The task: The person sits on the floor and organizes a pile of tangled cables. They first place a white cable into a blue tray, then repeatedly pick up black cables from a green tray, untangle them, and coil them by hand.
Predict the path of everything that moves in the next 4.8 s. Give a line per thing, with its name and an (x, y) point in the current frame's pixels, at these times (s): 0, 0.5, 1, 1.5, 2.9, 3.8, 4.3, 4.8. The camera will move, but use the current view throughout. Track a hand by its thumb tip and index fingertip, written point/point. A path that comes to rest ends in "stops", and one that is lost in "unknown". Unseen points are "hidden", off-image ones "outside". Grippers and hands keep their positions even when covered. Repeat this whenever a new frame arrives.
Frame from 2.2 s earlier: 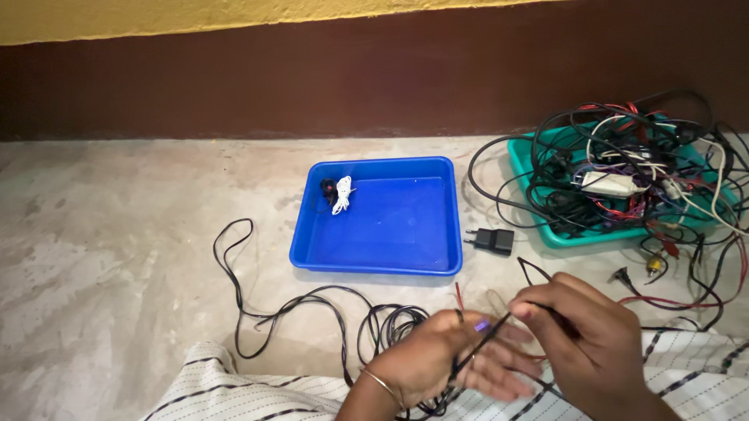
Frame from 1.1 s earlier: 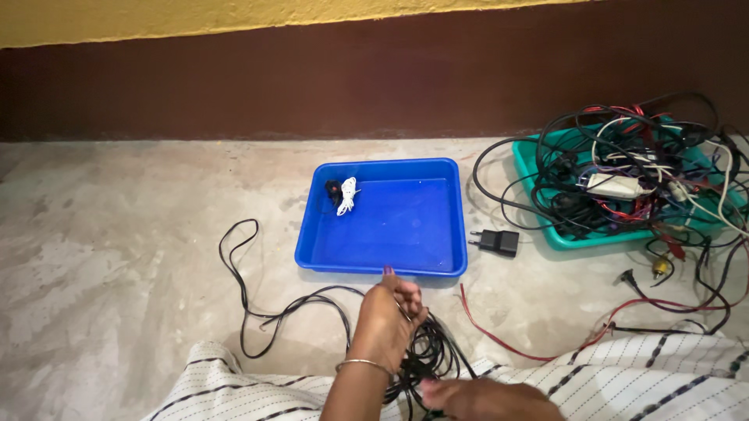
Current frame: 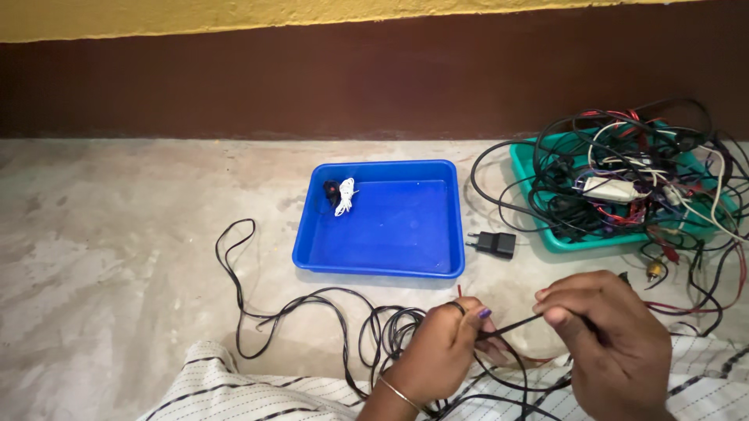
long black cable: (398, 333) (410, 345) (408, 337) (402, 333) (369, 349) (384, 337) (404, 336) (401, 343)
left hand: (483, 310)/(487, 333) (507, 332)/(531, 392) (511, 370)/(520, 370) (487, 318)/(487, 346) (417, 286)/(421, 326) (451, 311)/(455, 339) (480, 325)/(477, 374) (458, 308)/(497, 370)
right hand: (545, 308)/(545, 308) (537, 269)/(535, 270) (530, 277)/(533, 287) (529, 265)/(541, 266) (461, 348)/(449, 343) (455, 388)/(459, 378) (493, 324)/(493, 315) (493, 338)/(486, 332)

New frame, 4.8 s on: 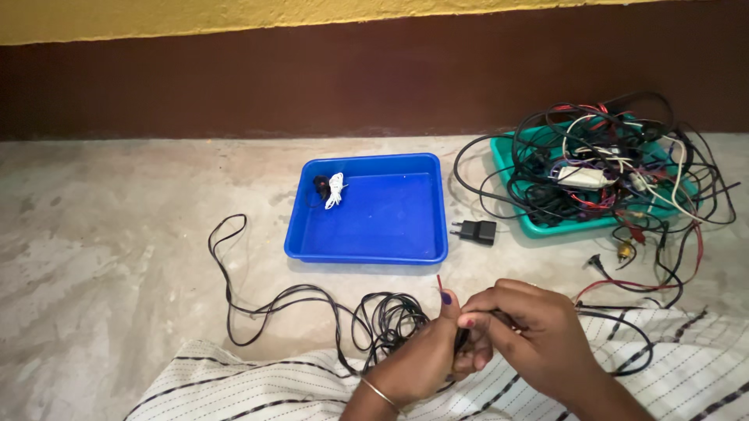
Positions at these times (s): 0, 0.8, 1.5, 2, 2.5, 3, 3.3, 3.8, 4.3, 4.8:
long black cable: (392, 324) (392, 323) (404, 336) (419, 341) (433, 348) (419, 312) (408, 306) (407, 326) (426, 342) (402, 304)
left hand: (444, 290)/(480, 347) (466, 301)/(462, 346) (257, 251)/(261, 270) (357, 253)/(362, 282) (414, 270)/(420, 310) (389, 258)/(430, 316) (329, 248)/(425, 261) (327, 243)/(397, 241) (418, 267)/(442, 294) (463, 332)/(451, 337)
right hand: (476, 316)/(470, 312) (474, 296)/(467, 304) (575, 287)/(557, 242) (530, 278)/(558, 206) (482, 327)/(479, 308) (445, 319)/(429, 298) (424, 330)/(418, 335) (438, 329)/(448, 333) (438, 358)/(440, 347) (480, 319)/(472, 313)

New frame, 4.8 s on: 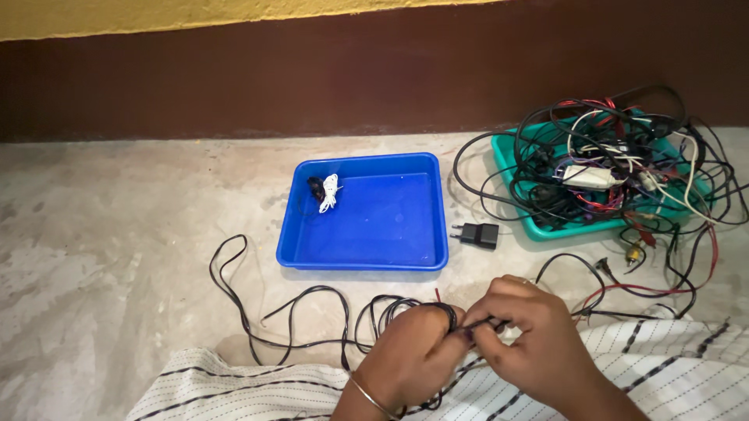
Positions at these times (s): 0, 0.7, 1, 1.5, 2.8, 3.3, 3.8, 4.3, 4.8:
long black cable: (398, 313) (388, 316) (427, 330) (432, 328) (412, 347) (393, 318) (405, 341) (416, 340) (450, 361)
left hand: (462, 342)/(449, 347) (437, 298)/(456, 354) (432, 286)/(450, 350) (389, 262)/(439, 350) (389, 269)/(426, 266) (467, 331)/(447, 364) (344, 262)/(346, 290) (296, 248)/(301, 273) (432, 287)/(441, 329)
right hand: (480, 329)/(471, 322) (510, 287)/(504, 259) (456, 328)/(435, 272) (465, 292)/(460, 284) (445, 375)/(441, 367) (534, 296)/(509, 279) (630, 250)/(644, 239) (655, 229)/(695, 207) (488, 306)/(461, 263)

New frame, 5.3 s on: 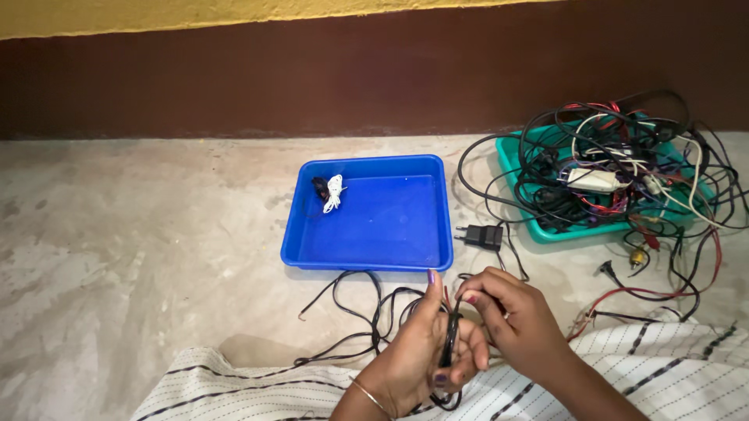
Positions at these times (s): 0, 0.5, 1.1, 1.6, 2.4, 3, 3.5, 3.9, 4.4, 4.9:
long black cable: (451, 337) (411, 318) (415, 343) (444, 366) (448, 338) (417, 348) (413, 346) (431, 349) (449, 368) (444, 355)
left hand: (425, 273)/(475, 368) (322, 259)/(433, 271) (313, 245)/(388, 249) (446, 293)/(456, 345) (439, 280)/(464, 374) (322, 243)/(347, 265) (299, 245)/(334, 235) (417, 275)/(417, 302) (470, 329)/(445, 351) (411, 272)/(420, 339)
right hand: (473, 295)/(469, 296) (439, 332)/(418, 321) (447, 337)/(447, 354) (473, 305)/(472, 306) (470, 309)/(468, 303) (437, 345)/(441, 347) (442, 369)/(457, 366) (468, 356)/(479, 354) (490, 301)/(508, 295) (485, 313)/(465, 268)

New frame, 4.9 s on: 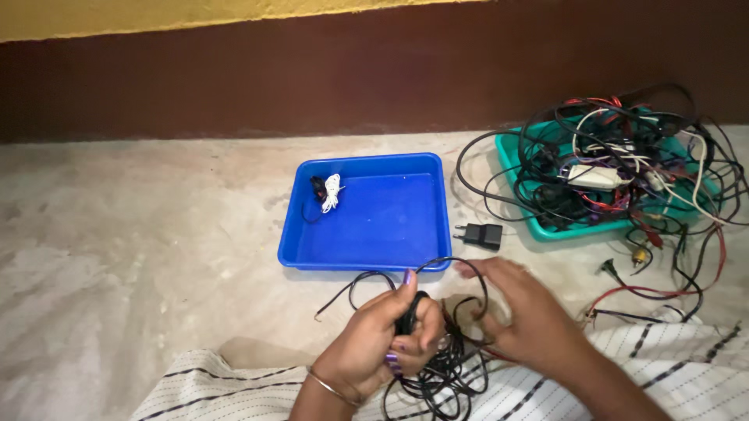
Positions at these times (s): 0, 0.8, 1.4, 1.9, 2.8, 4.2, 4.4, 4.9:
long black cable: (442, 357) (433, 329) (418, 345) (442, 349) (430, 346) (411, 328) (434, 340) (414, 350)
left hand: (409, 273)/(418, 341) (431, 282)/(442, 349) (290, 243)/(336, 237) (422, 283)/(425, 298) (361, 262)/(374, 273) (381, 260)/(482, 337) (416, 275)/(491, 384) (294, 246)/(428, 253)
right hand: (485, 313)/(465, 267) (463, 300)/(454, 295) (435, 337)/(435, 355) (490, 309)/(486, 323) (492, 329)/(492, 333) (458, 306)/(456, 303) (481, 286)/(477, 290) (423, 345)/(422, 330)

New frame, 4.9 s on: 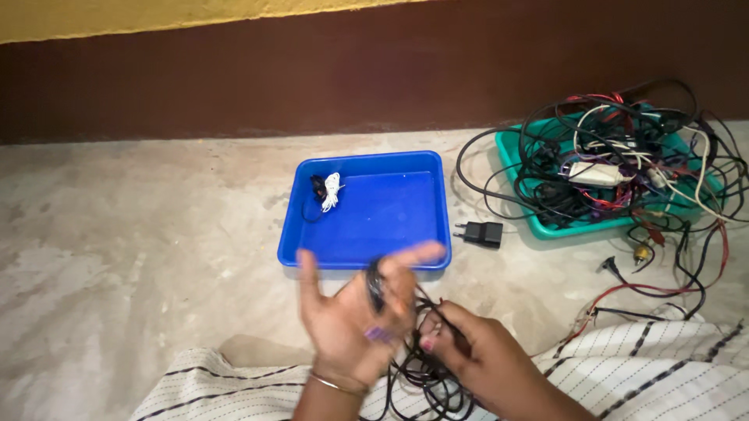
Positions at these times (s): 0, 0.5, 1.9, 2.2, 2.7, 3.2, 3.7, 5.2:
long black cable: (415, 351) (411, 337) (459, 336) (424, 316) (421, 343) (453, 349) (428, 335) (437, 353)
left hand: (296, 247)/(430, 253) (292, 237)/(367, 216) (402, 275)/(490, 334) (318, 258)/(433, 244) (275, 261)/(370, 234) (411, 268)/(412, 244) (262, 254)/(363, 237) (415, 279)/(477, 346)
right hand: (425, 346)/(424, 331) (468, 392)/(461, 385) (482, 283)/(482, 278) (451, 324)/(435, 330) (447, 338)/(438, 360) (463, 335)/(463, 329) (447, 390)/(473, 392) (452, 324)/(428, 310)

